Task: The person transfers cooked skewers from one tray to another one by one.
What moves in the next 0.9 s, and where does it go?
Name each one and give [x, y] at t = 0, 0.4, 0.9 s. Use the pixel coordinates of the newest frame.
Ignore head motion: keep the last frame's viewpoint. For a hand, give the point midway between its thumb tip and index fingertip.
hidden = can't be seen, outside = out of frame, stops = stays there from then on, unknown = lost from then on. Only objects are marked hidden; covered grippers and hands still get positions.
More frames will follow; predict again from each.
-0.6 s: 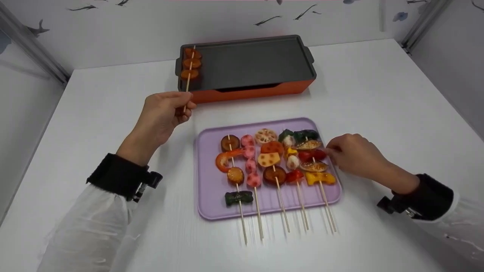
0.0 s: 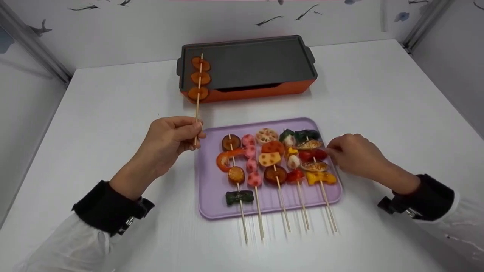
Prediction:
skewer with three brown round slices: [199, 94] [204, 133] [207, 174]
left hand: [208, 127] [215, 170] [221, 214]

